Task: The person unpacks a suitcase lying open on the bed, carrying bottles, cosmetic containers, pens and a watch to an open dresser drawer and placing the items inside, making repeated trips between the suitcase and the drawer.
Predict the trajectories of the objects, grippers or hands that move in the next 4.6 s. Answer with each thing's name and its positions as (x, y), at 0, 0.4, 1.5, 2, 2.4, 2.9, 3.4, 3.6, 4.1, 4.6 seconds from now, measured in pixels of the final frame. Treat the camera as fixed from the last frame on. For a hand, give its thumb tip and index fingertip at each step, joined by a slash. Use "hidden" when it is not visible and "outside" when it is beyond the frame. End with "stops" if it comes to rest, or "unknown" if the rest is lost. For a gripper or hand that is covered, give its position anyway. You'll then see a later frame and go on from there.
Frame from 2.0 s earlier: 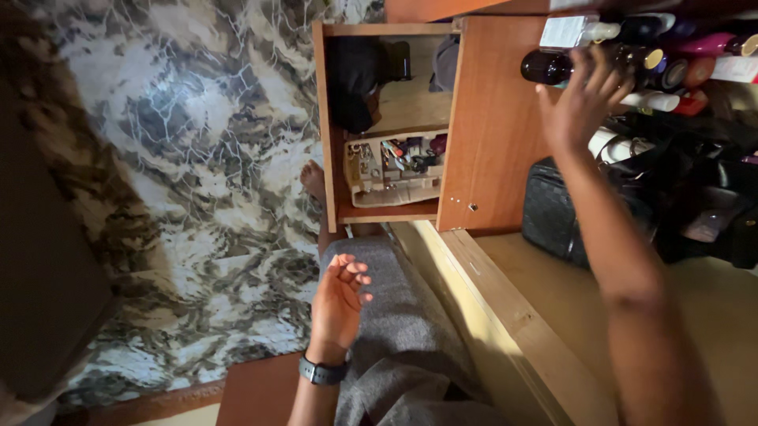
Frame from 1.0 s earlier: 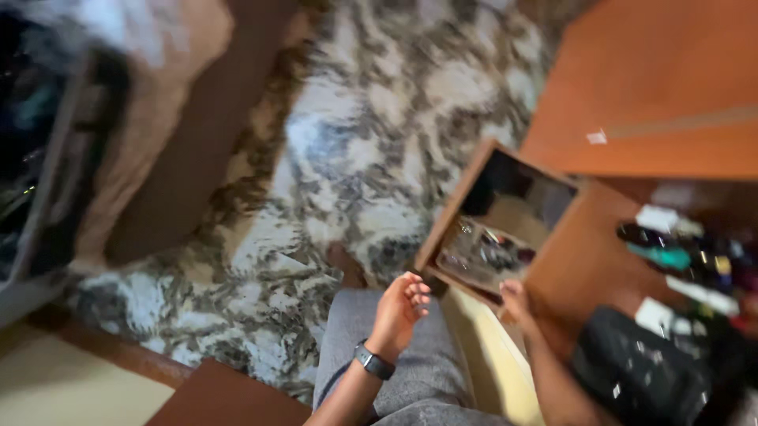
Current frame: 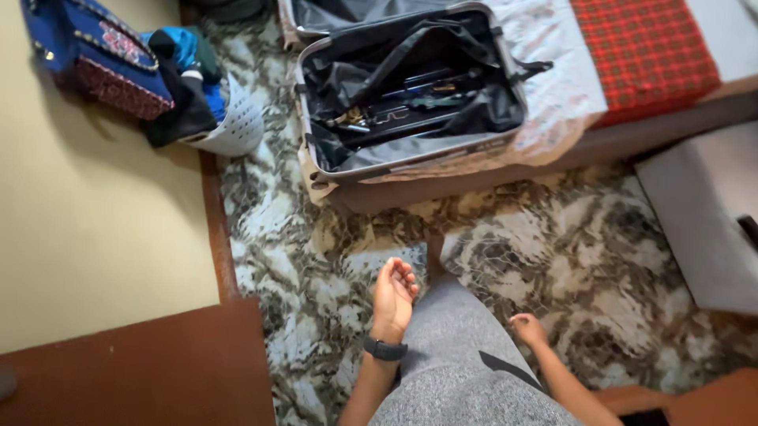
black folded sunglasses: hidden hidden hidden hidden hidden outside (355, 0) outside outside outside
left hand: (389, 261)/(396, 264) (358, 148)/(366, 150) outside (348, 24)/(354, 27) (357, 71)/(365, 74) (350, 61)/(359, 65) (349, 57)/(351, 59) (352, 54)/(350, 53) (344, 52)/(341, 45) (342, 48)/(334, 43)
right hand: (504, 305)/(506, 307) (475, 175)/(475, 179) (432, 74)/(432, 71) (385, 32)/(383, 19) (380, 13)/(370, 1) (373, 36)/(377, 29) (362, 74)/(361, 64) (366, 62)/(364, 53) (431, 28)/(434, 21) (442, 29)/(444, 24)

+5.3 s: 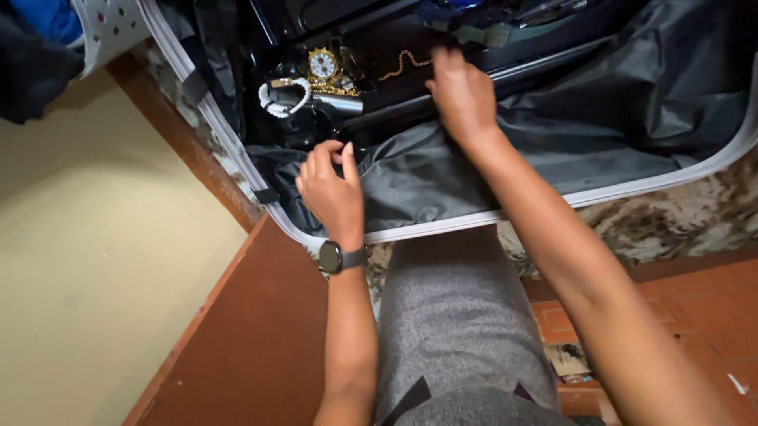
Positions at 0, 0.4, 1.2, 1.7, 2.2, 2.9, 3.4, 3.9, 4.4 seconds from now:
thin chain bracelet: (405, 62) (376, 66) outside outside outside outside outside hidden hidden
left hand: (349, 147)/(341, 149) (374, 159)/(365, 153) outside outside outside outside outside outside outside
right hand: (435, 80)/(441, 66) (403, 65)/(406, 62) outside outside outside outside outside outside outside

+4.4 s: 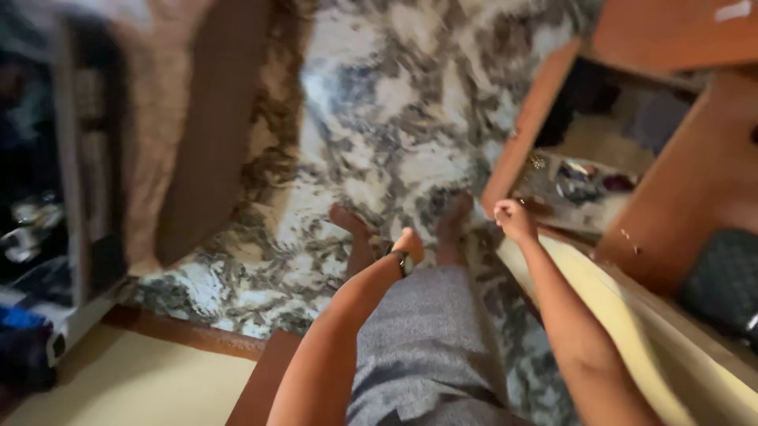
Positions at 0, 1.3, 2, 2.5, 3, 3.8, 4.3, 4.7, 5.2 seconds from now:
dark-strapped wristwatch: hidden hidden hidden outside outside (458, 283) (644, 283) (608, 225) (578, 213)
left hand: (422, 253)/(422, 248) (110, 127)/(117, 127) (89, 120)/(98, 120) outside/(5, 71) outside (445, 285)/(440, 259) (587, 270)/(591, 257) (562, 227)/(565, 221) (544, 239)/(546, 218)
right hand: (489, 204)/(488, 201) (70, 60)/(68, 51) (71, 82)/(55, 65) outside outside (497, 248)/(484, 224) (647, 283)/(655, 269) (603, 239)/(615, 236) (579, 230)/(582, 227)

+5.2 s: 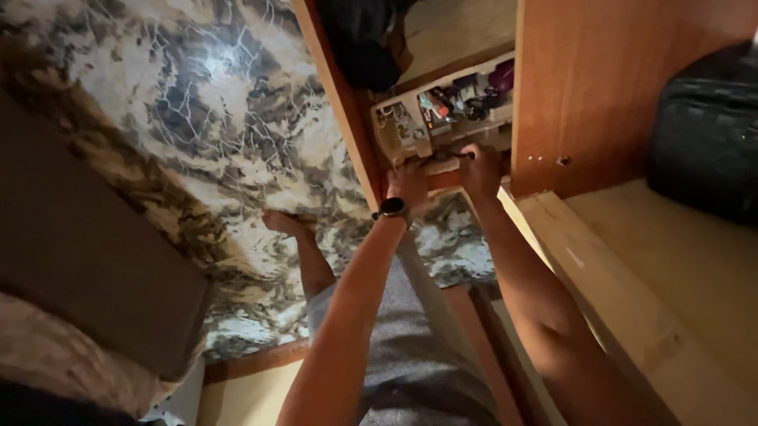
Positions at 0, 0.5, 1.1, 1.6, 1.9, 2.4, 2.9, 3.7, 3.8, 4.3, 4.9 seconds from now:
dark-strapped wristwatch: (441, 156) (435, 146) (445, 144) (454, 140) stops
left hand: (434, 197)/(423, 170) (413, 196)/(410, 177) (424, 193)/(421, 177) (361, 255)/(355, 241) (298, 324)/(294, 317) outside outside outside outside outside outside
right hand: (464, 157)/(465, 152) (468, 145)/(466, 137) (429, 169)/(436, 156) (404, 167)/(408, 151) (369, 209)/(384, 196) (156, 413)/(158, 397) outside outside outside outside outside

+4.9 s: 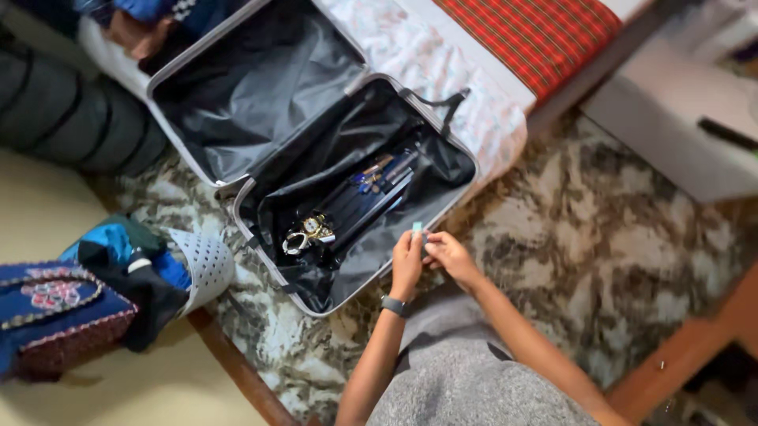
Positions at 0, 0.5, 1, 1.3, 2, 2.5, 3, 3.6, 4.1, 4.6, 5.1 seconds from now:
teal wristwatch: (418, 235) (507, 368) outside outside outside outside outside outside outside stops
left hand: (418, 235)/(425, 235) (515, 397)/(514, 379) outside outside outside outside outside outside outside outside outside
right hand: (433, 245)/(428, 243) (519, 356)/(501, 345) outside outside outside outside outside outside outside outside outside

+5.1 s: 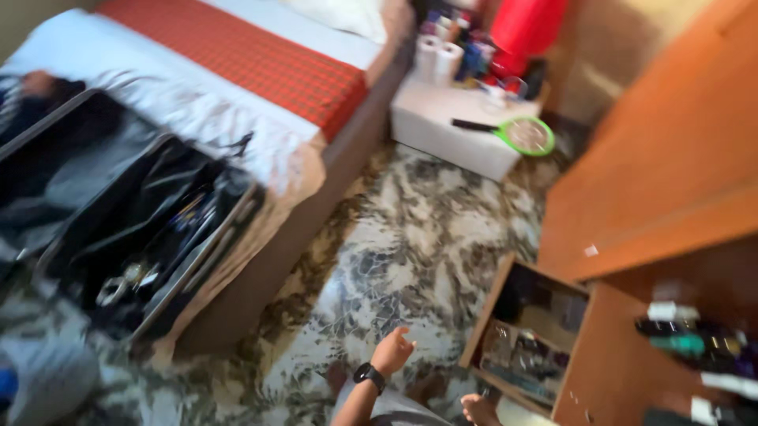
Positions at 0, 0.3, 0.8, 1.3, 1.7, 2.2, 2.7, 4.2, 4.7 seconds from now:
blue wristwatch: hidden hidden hidden (151, 178) (151, 178) (138, 182) (120, 162) (307, 300) outside
left hand: (413, 342)/(405, 329) (332, 322)/(324, 309) (229, 285)/(228, 283) (189, 259)/(190, 260) (169, 238)/(172, 240) (158, 233)/(160, 236) (140, 212)/(139, 215) (293, 290)/(304, 289) (391, 393)/(392, 393)
right hand: (447, 375)/(445, 376) (373, 334)/(373, 331) (299, 277)/(303, 274) (201, 174)/(201, 175) (161, 182)/(164, 181) (153, 184)/(158, 189) (152, 172)/(150, 185) (329, 335)/(332, 333) outside

